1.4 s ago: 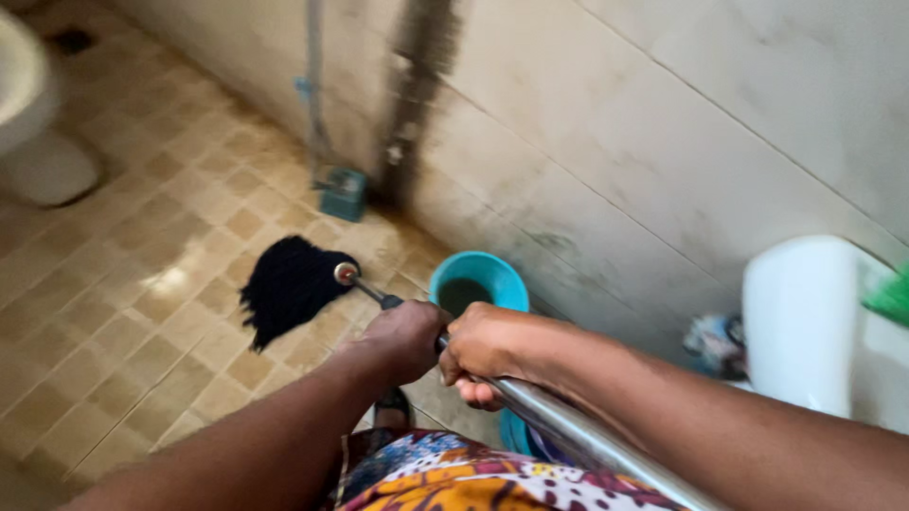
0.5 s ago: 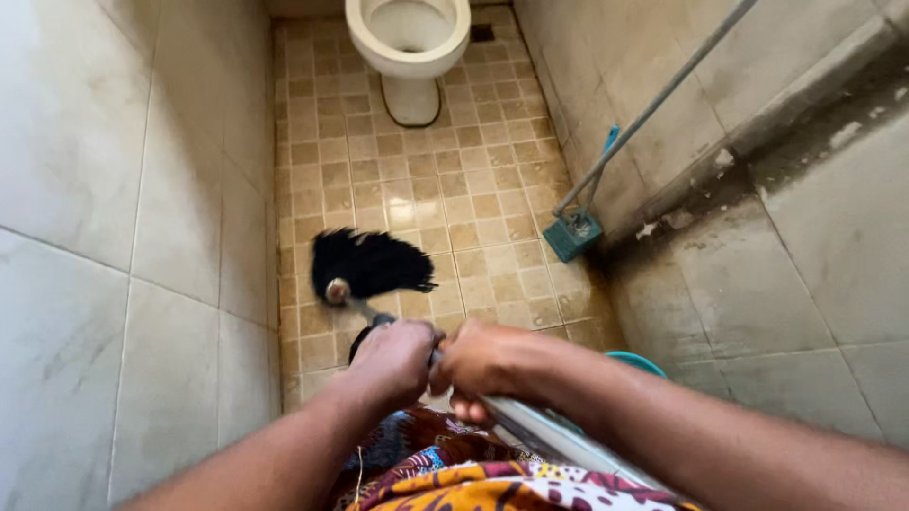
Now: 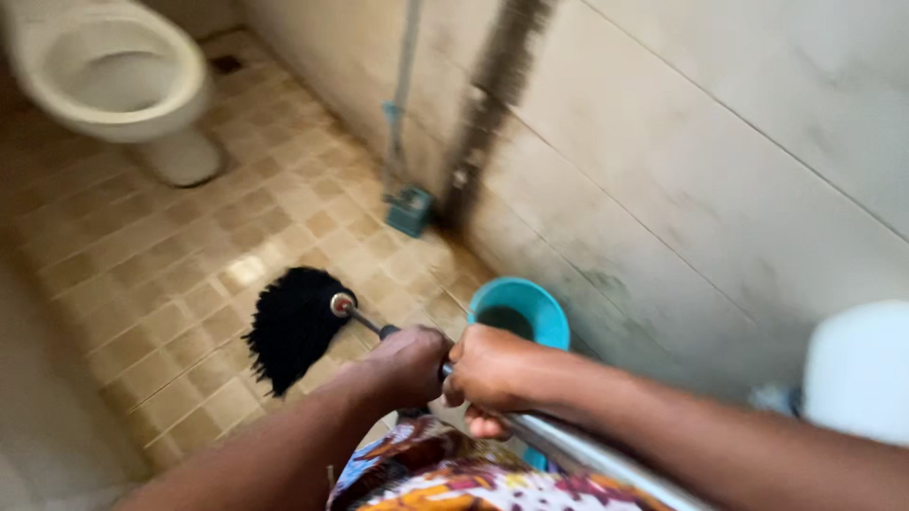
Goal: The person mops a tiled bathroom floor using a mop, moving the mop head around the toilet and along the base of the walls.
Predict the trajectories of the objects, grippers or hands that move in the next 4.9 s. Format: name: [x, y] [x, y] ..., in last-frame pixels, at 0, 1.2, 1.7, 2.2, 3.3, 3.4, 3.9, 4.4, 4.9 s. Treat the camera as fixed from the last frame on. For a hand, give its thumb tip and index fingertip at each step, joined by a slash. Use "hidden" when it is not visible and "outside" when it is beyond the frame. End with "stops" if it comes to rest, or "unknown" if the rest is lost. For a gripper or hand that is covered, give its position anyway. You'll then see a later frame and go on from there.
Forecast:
black string mop with metal handle: [388, 332] [252, 414] [456, 363] [357, 405] [344, 406] [299, 436] outside [209, 494] [357, 335]
left hand: [442, 379]/[441, 368] [344, 444]/[342, 435] [521, 445]/[511, 425] [430, 451]/[426, 440] [421, 453]/[413, 438] [380, 472]/[373, 455] outside [289, 492]/[302, 481] [427, 371]/[424, 365]
right hand: [452, 396]/[453, 398] [331, 458]/[345, 472] [510, 432]/[519, 435] [419, 461]/[432, 473] [413, 464]/[427, 470] [372, 485]/[389, 491] outside outside [445, 392]/[438, 390]

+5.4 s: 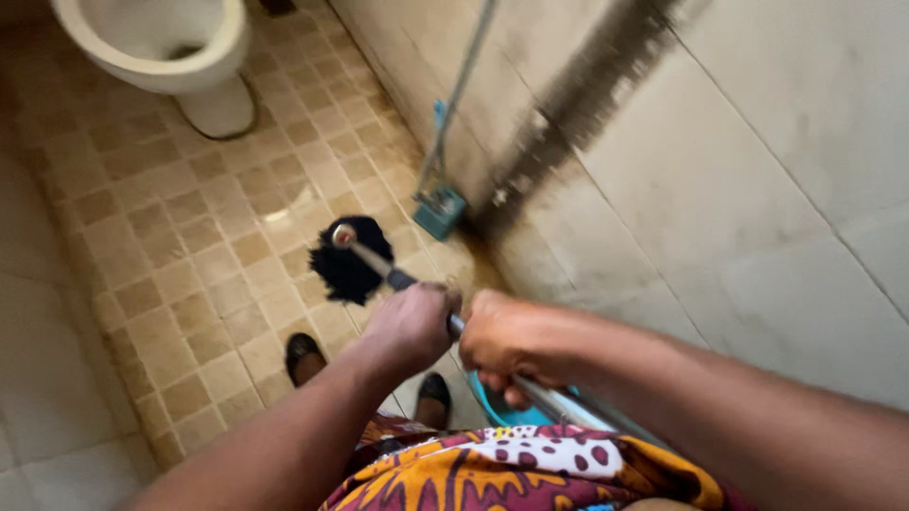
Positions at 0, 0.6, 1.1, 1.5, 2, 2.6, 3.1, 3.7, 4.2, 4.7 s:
black string mop with metal handle: [399, 280] [104, 386] [325, 223] [332, 197] [78, 306] [224, 201] [393, 110] [130, 202] [292, 113] [363, 57]
left hand: [449, 327]/[449, 324] [200, 401]/[207, 390] [375, 274]/[381, 270] [387, 242]/[392, 241] [173, 304]/[189, 303] [286, 231]/[296, 228] [437, 150]/[446, 147] [212, 233]/[220, 225] [342, 170]/[343, 163] [403, 106]/[406, 107]
right hand: [453, 360]/[465, 368] [205, 423]/[207, 433] [388, 296]/[396, 298] [395, 264]/[400, 263] [181, 322]/[178, 322] [300, 235]/[304, 231] [448, 159]/[456, 159] [221, 231]/[232, 225] [349, 155]/[347, 151] [401, 101]/[408, 97]

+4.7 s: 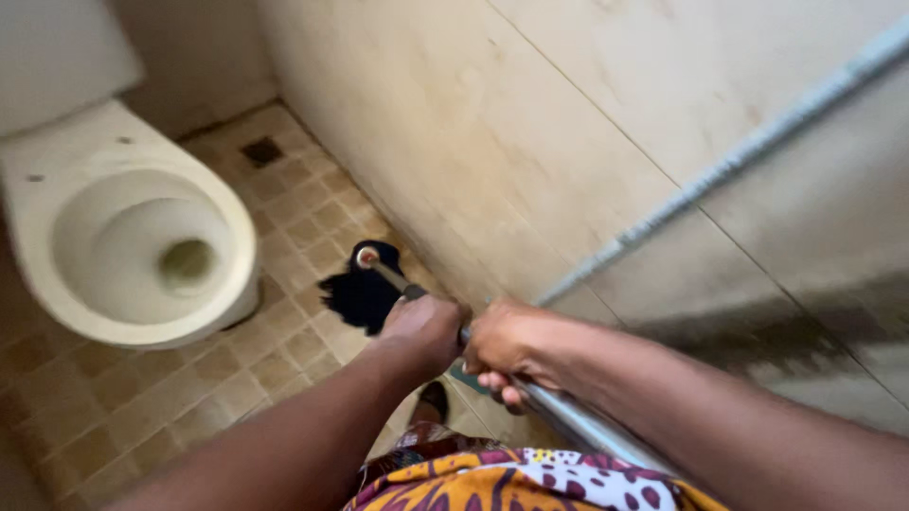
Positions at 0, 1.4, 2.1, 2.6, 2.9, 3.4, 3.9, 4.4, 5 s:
black string mop with metal handle: [413, 292] [415, 202] [319, 156] [402, 146] [311, 98] [260, 146] [348, 228] [454, 333] outside
left hand: [461, 338]/[462, 329] [454, 252]/[456, 244] [356, 207]/[363, 197] [430, 191]/[438, 192] [345, 149]/[355, 141] [306, 183]/[313, 187] [391, 260]/[392, 257] [489, 381]/[489, 372] outside
right hand: [467, 361]/[478, 366] [462, 270]/[475, 265] [361, 220]/[371, 221] [435, 192]/[441, 189] [356, 140]/[359, 138] [313, 196]/[311, 200] [414, 281]/[397, 287] [513, 443]/[499, 400] outside

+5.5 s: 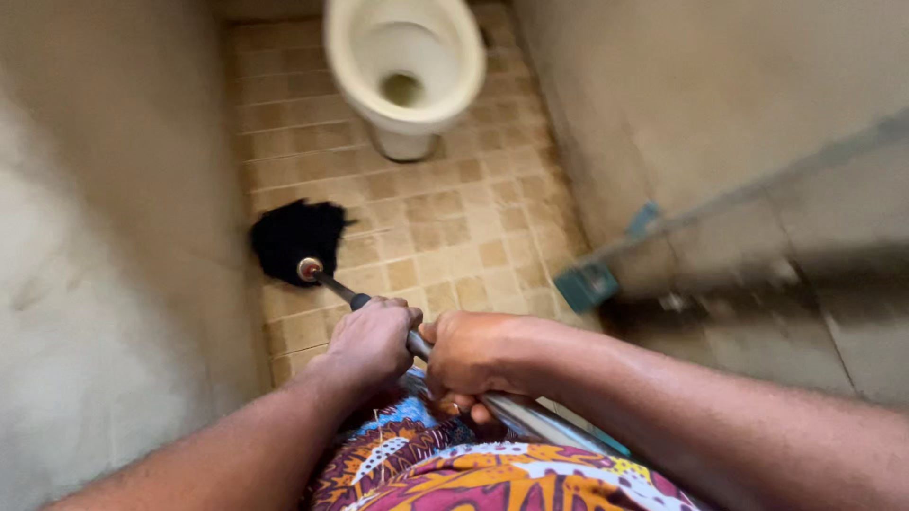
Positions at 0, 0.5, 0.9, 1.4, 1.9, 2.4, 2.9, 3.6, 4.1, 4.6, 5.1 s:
black string mop with metal handle: [359, 301] [585, 356] [486, 370] [393, 449] [588, 458] [456, 490] outside outside outside outside outside
left hand: [402, 349]/[411, 341] [600, 426]/[601, 415] [523, 423]/[524, 411] [444, 478]/[451, 468] outside/[611, 502] outside outside outside outside outside outside
right hand: [432, 395]/[412, 364] [626, 480]/[614, 451] [539, 484]/[535, 468] outside outside outside outside outside outside outside outside

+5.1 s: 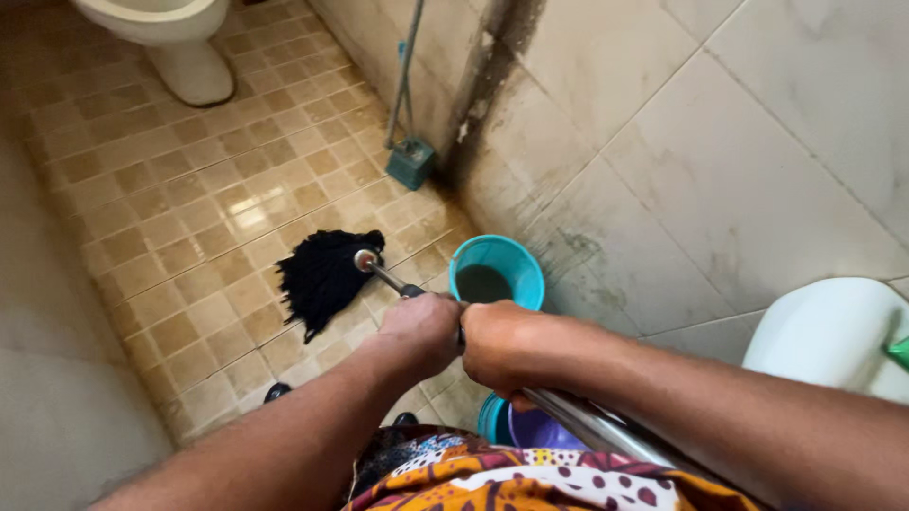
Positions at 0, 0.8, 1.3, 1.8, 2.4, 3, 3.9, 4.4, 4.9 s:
black string mop with metal handle: [411, 292] [166, 322] [384, 275] [412, 267] [138, 363] [300, 293] [208, 327] [187, 280] [139, 159]
left hand: [459, 340]/[462, 326] [255, 343]/[263, 322] [431, 325]/[431, 319] [454, 314]/[464, 308] [230, 382]/[235, 362] [359, 330]/[363, 320] [258, 317]/[274, 338] [264, 296]/[269, 287] [224, 172]/[231, 177]
right hand: [505, 389]/[510, 388] [267, 369]/[257, 368] [480, 388]/[452, 345] [490, 362]/[485, 367] [244, 443]/[249, 426] [396, 369]/[378, 347] [329, 393]/[325, 388] [309, 317]/[291, 315] [237, 178]/[246, 184]

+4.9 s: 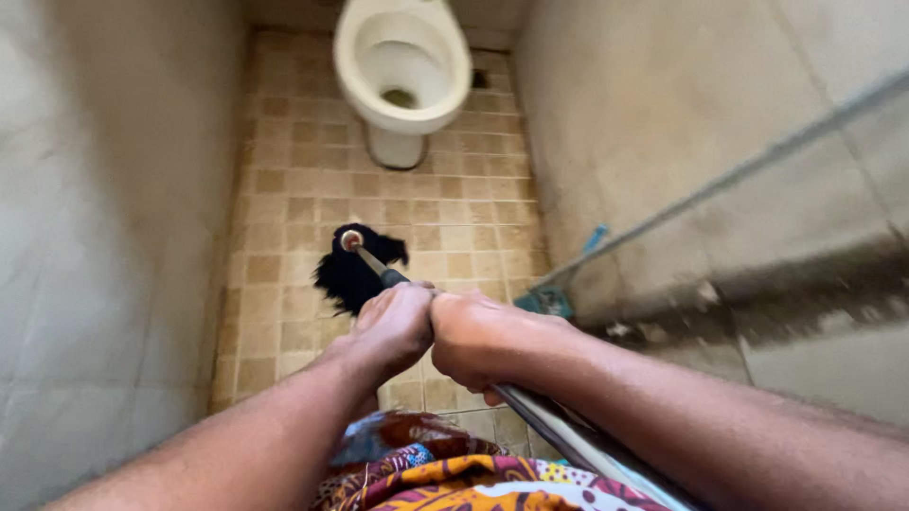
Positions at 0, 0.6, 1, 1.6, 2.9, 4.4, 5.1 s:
black string mop with metal handle: [392, 278] [234, 386] [158, 510] [242, 323] [189, 382] [180, 295] [231, 158]
left hand: [445, 313]/[443, 310] [310, 367]/[318, 359] [228, 466]/[249, 470] [317, 327]/[324, 318] [278, 364]/[290, 350] [279, 287]/[281, 289] [321, 185]/[320, 178]
right hand: [474, 369]/[475, 372] [366, 406]/[351, 406] [302, 475]/[287, 475] [352, 329]/[350, 330] [307, 364]/[316, 355] [274, 272]/[288, 269] [326, 134]/[343, 138]

